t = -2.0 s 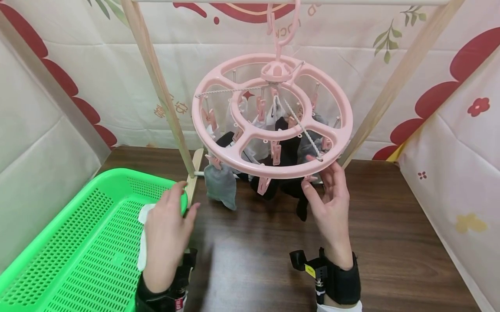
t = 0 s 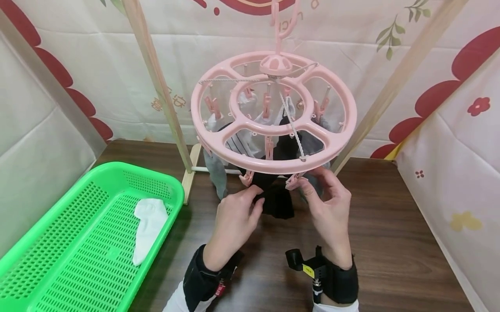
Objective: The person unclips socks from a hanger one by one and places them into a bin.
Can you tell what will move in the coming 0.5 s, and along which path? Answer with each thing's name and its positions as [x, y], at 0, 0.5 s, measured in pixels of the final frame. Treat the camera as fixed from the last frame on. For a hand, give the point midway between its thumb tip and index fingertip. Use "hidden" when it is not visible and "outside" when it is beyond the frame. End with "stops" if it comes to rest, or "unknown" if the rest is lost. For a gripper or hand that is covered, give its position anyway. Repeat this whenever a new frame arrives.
black sock: [277, 203] [259, 202]
left hand: [271, 196] [258, 195]

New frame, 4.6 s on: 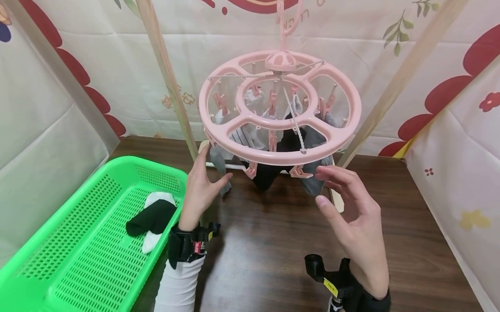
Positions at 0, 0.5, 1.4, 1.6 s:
gray sock: [220, 166] [222, 174] [237, 184] [237, 185]
left hand: [225, 158] [231, 156] [243, 175] [245, 176]
right hand: [328, 185] [274, 198] [239, 136] unknown

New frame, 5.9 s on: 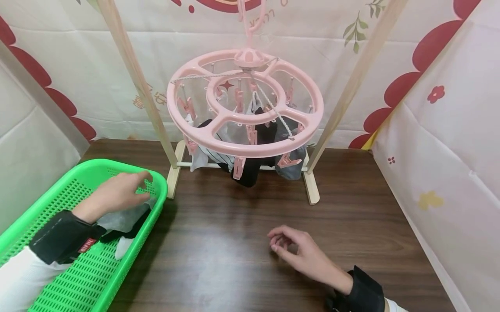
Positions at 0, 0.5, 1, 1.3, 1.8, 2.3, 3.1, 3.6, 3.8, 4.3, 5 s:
black sock: [250, 171] [250, 171] [250, 171] [250, 174] [251, 179] [251, 183] [240, 194] [219, 195] [207, 195] [155, 179] [121, 203]
left hand: [160, 189] [210, 173] [248, 160] [260, 156] [260, 163] [260, 168] [252, 179] [233, 183] [220, 185] [167, 173] [139, 190]
right hand: [278, 242] [299, 192] [301, 184] [282, 182] [275, 156] [262, 138] [270, 135] [276, 146] [278, 164] [306, 180] [326, 179]

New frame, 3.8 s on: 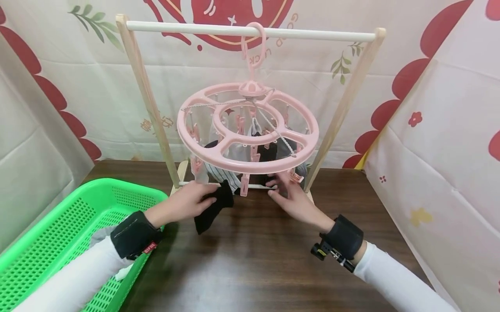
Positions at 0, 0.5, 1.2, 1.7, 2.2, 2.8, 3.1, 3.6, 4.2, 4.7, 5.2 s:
black sock: [214, 206] [172, 190] [141, 211] [143, 226] stops
gray sock: [295, 169] [295, 169] [295, 169] [295, 169] [295, 169] [295, 169] [295, 169] [295, 169] [295, 169] [273, 205] [272, 213]
left hand: [223, 199] [174, 188] [146, 205] [141, 206] [162, 212] [183, 219] [187, 222] [211, 216] [271, 198] [288, 191] [288, 198]
right hand: [276, 180] [302, 195] [321, 194] [325, 187] [324, 169] [311, 145] [309, 151] [307, 157] [300, 163] [293, 167] [286, 171]

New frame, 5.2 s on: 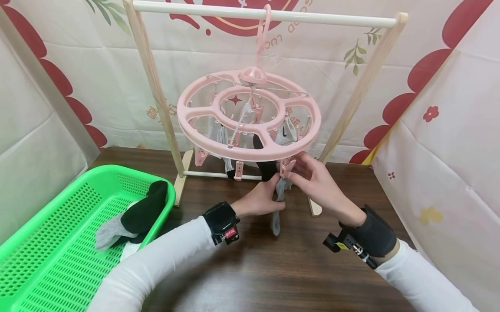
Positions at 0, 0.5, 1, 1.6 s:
gray sock: [279, 203] [269, 205] [259, 206] hidden
left hand: [293, 191] [285, 201] [277, 206] unknown

